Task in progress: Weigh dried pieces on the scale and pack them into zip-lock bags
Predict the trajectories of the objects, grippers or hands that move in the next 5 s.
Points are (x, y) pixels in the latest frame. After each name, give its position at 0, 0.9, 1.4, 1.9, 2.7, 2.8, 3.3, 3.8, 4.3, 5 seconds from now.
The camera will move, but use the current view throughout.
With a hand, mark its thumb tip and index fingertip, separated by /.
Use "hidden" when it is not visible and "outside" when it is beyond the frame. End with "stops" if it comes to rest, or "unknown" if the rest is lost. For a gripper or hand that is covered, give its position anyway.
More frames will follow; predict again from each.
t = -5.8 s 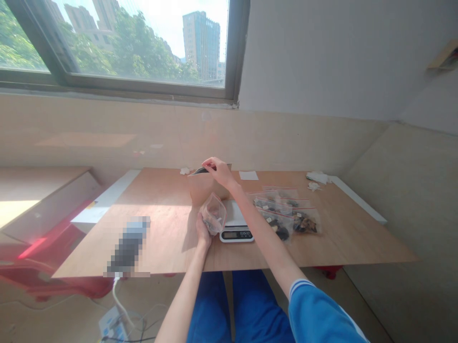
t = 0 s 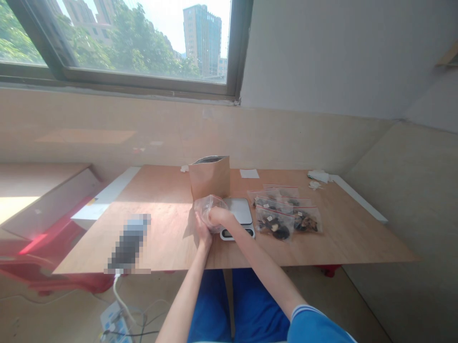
clear zip-lock bag: (210, 212) (211, 213) (212, 213) (213, 212) (213, 214) (219, 218) (225, 232) (205, 228) (202, 228) (210, 230)
clear zip-lock bag: (275, 224) (275, 224) (275, 224) (275, 224) (275, 224) (275, 224) (275, 224) (275, 224) (281, 228) (253, 226)
handful of dried pieces: hidden hidden (211, 210) (216, 149) hidden hidden hidden hidden hidden hidden

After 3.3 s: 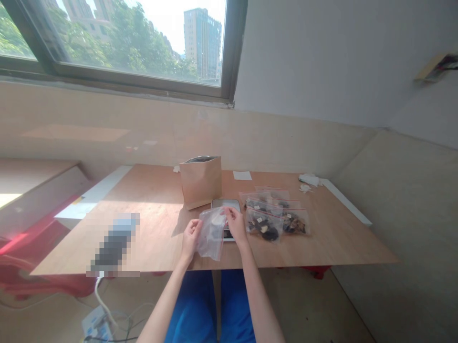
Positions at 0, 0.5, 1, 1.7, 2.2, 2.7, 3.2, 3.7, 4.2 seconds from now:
clear zip-lock bag: (212, 232) (192, 229) stops
clear zip-lock bag: (263, 225) (263, 225) (265, 229) (224, 223) (221, 228) (220, 229) (222, 221) (217, 228) (215, 231)
left hand: (202, 222)/(201, 225) (199, 220)/(197, 207) (204, 226)/(204, 215) (223, 218)/(224, 225) (219, 219)/(222, 229) (221, 223)/(220, 233) (195, 221)/(199, 235) (197, 220)/(212, 216) (202, 222)/(212, 222)
right hand: (227, 207)/(221, 208) (261, 220)/(257, 212) (270, 221)/(270, 222) (227, 223)/(222, 230) (221, 225)/(221, 233) (221, 223)/(224, 230) (239, 213)/(240, 219) (232, 217)/(225, 215) (211, 229)/(206, 215)

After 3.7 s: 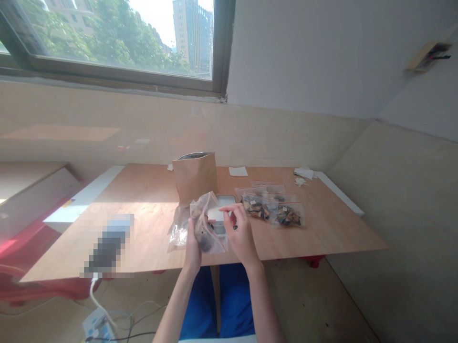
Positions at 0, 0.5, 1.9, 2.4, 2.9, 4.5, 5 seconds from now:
clear zip-lock bag: (209, 225) (209, 228) hidden (195, 219) hidden (193, 219) (192, 222)
handful of dried pieces: hidden hidden (211, 210) (209, 185) (209, 143) hidden hidden
right hand: (227, 213)/(220, 211) (206, 226)/(201, 212) (207, 214)/(209, 206) (209, 183)/(213, 178) (205, 138)/(208, 135) (202, 198)/(197, 205) (189, 235)/(191, 233)

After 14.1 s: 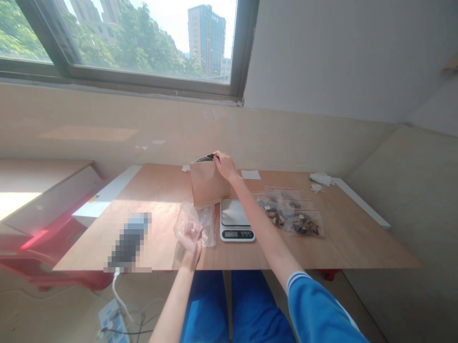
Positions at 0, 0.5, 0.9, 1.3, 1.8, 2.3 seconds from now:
clear zip-lock bag: hidden hidden hidden (226, 222) (226, 238) (213, 219)
right hand: (215, 155)/(211, 157) (219, 162)/(215, 162) (217, 209)/(216, 212) (237, 210)/(233, 212) (241, 209)/(236, 212) (223, 224)/(223, 228)

